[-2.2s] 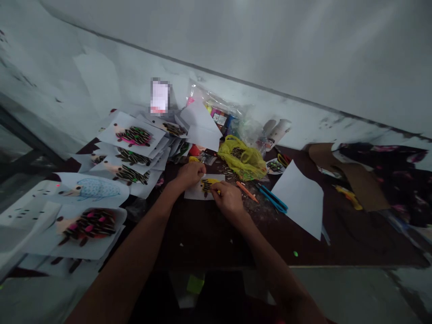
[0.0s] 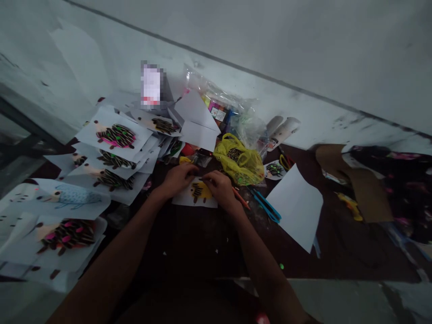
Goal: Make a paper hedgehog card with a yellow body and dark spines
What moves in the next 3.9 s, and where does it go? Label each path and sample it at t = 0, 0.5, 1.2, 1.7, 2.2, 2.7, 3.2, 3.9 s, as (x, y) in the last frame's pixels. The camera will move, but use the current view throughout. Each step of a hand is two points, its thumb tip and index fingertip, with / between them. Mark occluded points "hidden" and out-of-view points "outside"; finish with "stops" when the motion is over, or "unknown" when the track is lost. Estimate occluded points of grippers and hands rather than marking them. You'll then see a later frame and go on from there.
right hand: (205, 179)/(199, 179) (206, 180)/(200, 181) (203, 180)/(199, 181) (203, 181)/(199, 182) (202, 180)/(198, 182) (203, 180)/(199, 181) (221, 166)/(219, 167) (207, 182)/(203, 182)

